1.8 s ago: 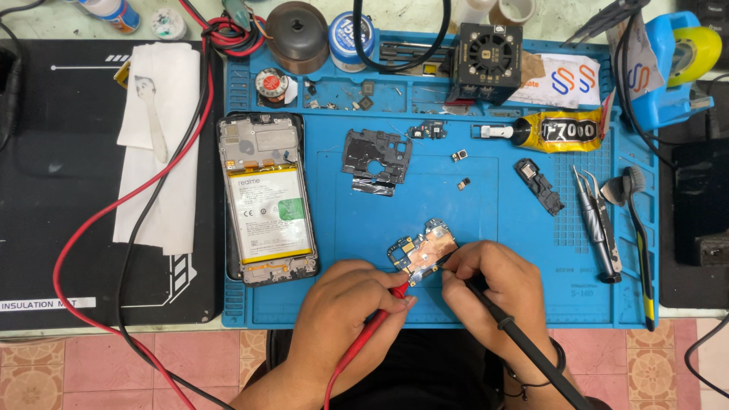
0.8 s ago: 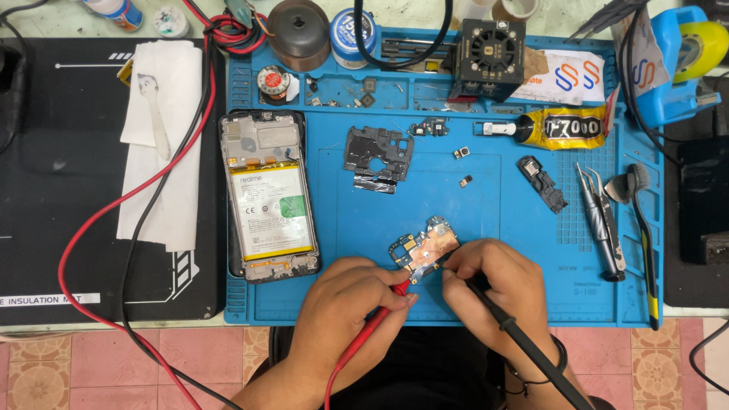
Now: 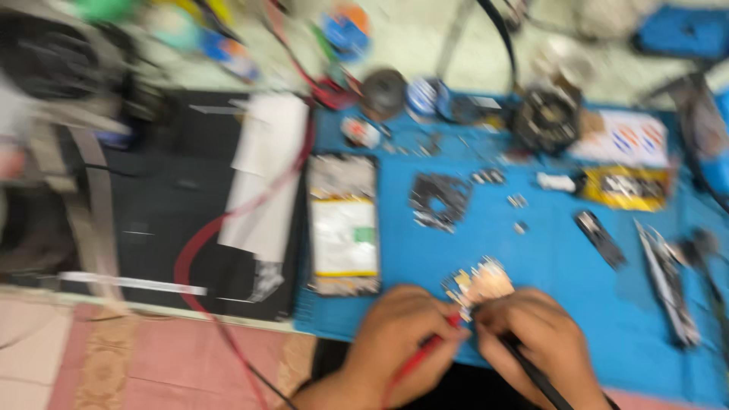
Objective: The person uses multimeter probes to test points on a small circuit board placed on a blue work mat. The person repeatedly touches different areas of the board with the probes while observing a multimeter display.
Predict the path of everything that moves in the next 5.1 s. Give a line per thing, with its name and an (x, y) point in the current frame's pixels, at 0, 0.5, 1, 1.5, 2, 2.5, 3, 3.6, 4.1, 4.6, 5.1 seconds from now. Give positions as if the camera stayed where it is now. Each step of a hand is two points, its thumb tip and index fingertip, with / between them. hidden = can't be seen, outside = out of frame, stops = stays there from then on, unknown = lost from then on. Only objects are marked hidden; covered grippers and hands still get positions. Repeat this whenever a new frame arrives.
small circuit board with copper foil: (478, 285) (478, 285) (478, 285) (478, 285) (478, 285) (478, 285) (478, 285) (478, 285) (478, 285) (478, 291) (495, 278)
red multimeter probe: (424, 351) (424, 325) (420, 325) (420, 354) (421, 356) (419, 355) (415, 342) (414, 341) (396, 356) (392, 346) (389, 337)
black multimeter probe: (531, 370) (497, 313) (492, 316) (544, 385) (543, 387) (539, 383) (520, 360) (518, 355) outside (461, 316) (470, 307)
left hand: (462, 341)/(451, 337) (455, 323)/(439, 319) (452, 322)/(434, 319) (458, 342)/(443, 338) (462, 344)/(447, 340) (459, 342)/(444, 338) (453, 333)/(438, 328) (452, 331)/(439, 328) (435, 340)/(418, 328) (429, 331)/(415, 309) (425, 322)/(413, 302)
right hand: (479, 333)/(495, 332) (471, 307)/(487, 312) (464, 308)/(480, 310) (478, 335)/(496, 334) (476, 337)/(497, 337) (475, 335)/(493, 333) (474, 330)/(487, 326) (473, 327)/(489, 325) (506, 374)/(521, 354) (485, 310)/(484, 255) (486, 302)/(498, 267)

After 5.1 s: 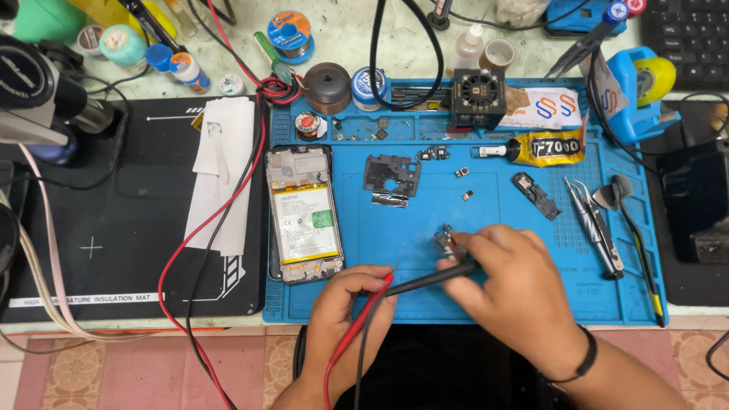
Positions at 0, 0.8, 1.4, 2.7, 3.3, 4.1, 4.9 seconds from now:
red multimeter probe: (362, 318) (394, 319) (406, 323) (406, 329) (406, 324) (395, 308) (390, 323)
black multimeter probe: (433, 278) (577, 322) (546, 314) (554, 338) (538, 321) (500, 295) (519, 327)
left hand: (395, 299)/(381, 281) (430, 307)/(419, 300) (433, 307)/(423, 300) (436, 312)/(423, 306) (432, 308)/(421, 304) (416, 299)/(402, 299) (418, 308)/(404, 309)
right hand: (447, 271)/(454, 237) (536, 264)/(537, 236) (497, 277)/(489, 256) (492, 289)/(510, 292) (489, 286)/(506, 289) (468, 276)/(484, 283) (474, 283)/(489, 286)

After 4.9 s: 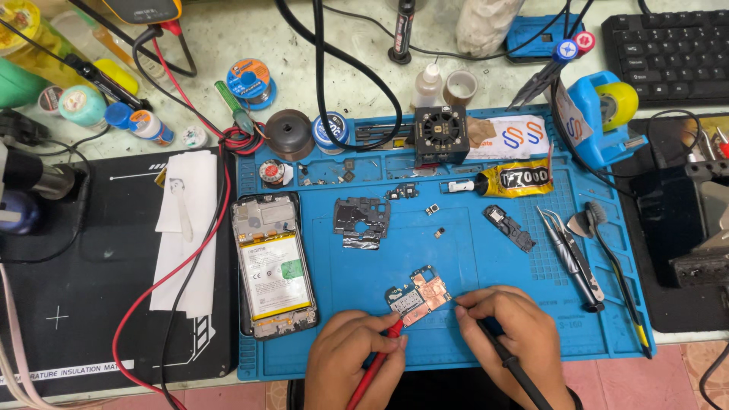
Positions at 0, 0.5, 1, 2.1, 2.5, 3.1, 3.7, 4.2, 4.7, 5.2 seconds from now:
black multimeter probe: (508, 359) (500, 338) (499, 341) (510, 367) (509, 366) (501, 340) (510, 363) (510, 366) (501, 344) (495, 336)

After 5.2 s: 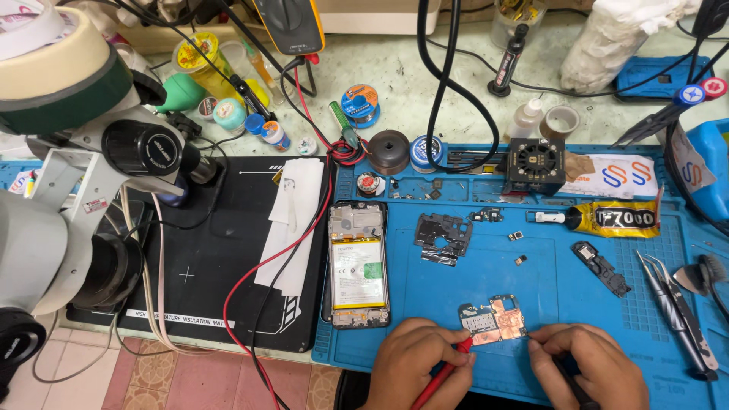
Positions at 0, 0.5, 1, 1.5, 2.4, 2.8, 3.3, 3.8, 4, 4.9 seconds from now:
red multimeter probe: (441, 377) (434, 383) (435, 385) (440, 380) (434, 384) (438, 395) (440, 396) (440, 396) (440, 396) (445, 368)
black multimeter probe: (573, 385) outside outside (580, 392) outside outside outside outside outside (562, 368)
right hand: (531, 349)/(547, 358) (533, 355)/(552, 363) (532, 358)/(550, 364) (536, 352)/(552, 359) (532, 357)/(549, 362) (540, 361)/(562, 368) (542, 359)/(563, 367) (536, 353)/(555, 359) (536, 352)/(555, 358) (526, 332)/(545, 345)

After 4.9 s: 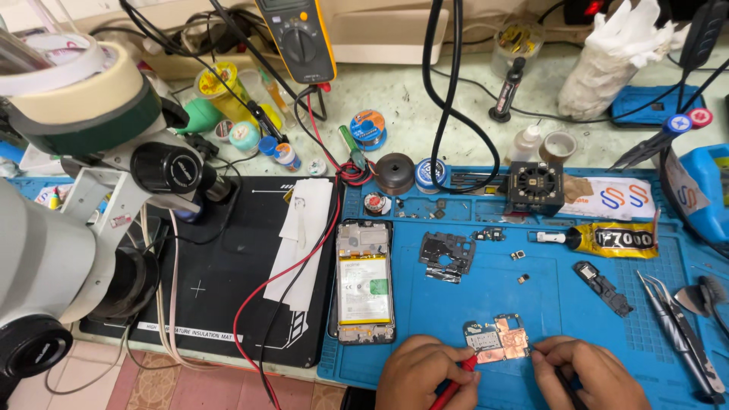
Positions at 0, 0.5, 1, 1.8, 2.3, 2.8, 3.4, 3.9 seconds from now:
red multimeter probe: (451, 388) (450, 388) (451, 392) (449, 390) (449, 392) (443, 404) outside outside
black multimeter probe: (569, 391) (571, 393) (575, 402) (574, 404) (575, 406) outside outside outside
left hand: (475, 383)/(459, 382) (474, 383)/(458, 383) (476, 386)/(458, 387) (473, 386)/(457, 385) (473, 387)/(458, 385) (475, 389)/(461, 387) (483, 397)/(467, 392) (489, 402)/(472, 396)
right hand: (533, 354)/(552, 367) (531, 353)/(550, 367) (533, 359)/(552, 372) (531, 360)/(550, 372) (533, 362)/(552, 373) (537, 366)/(554, 372) (552, 389)/(574, 397) (531, 395)/(550, 400)

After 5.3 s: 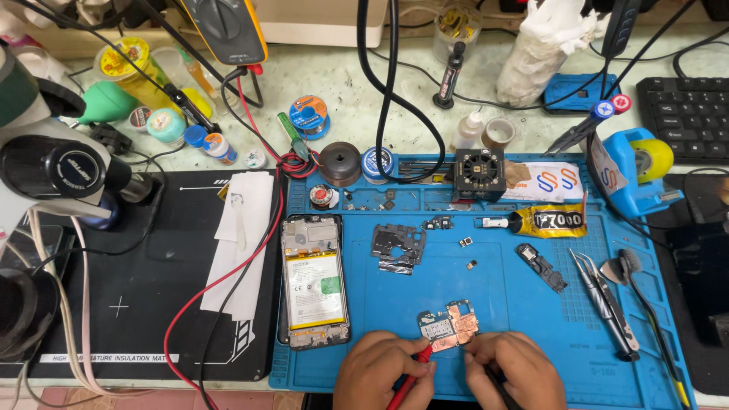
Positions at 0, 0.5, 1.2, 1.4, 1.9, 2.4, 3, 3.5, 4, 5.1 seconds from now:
red multimeter probe: (408, 382) (402, 403) (406, 407) (407, 407) (411, 406) outside outside outside outside (435, 406)
black multimeter probe: (501, 389) outside outside outside outside outside (553, 406) (552, 409) (549, 409) (540, 389)
left hand: (429, 374)/(414, 375) (435, 384)/(419, 381) (436, 385)/(420, 383) (439, 384)/(423, 383) (441, 383)/(425, 381) (446, 389)/(430, 382) (457, 398)/(442, 388) (458, 399)/(444, 389) (458, 399)/(443, 389) (456, 390)/(443, 385)
right hand: (470, 361)/(484, 366) (475, 370)/(489, 374) (475, 372)/(490, 376) (477, 374)/(491, 376) (468, 357)/(482, 358) (476, 351)/(493, 352) (483, 349)/(499, 347) (483, 350)/(499, 350) (482, 349)/(497, 350) (481, 341)/(495, 341)

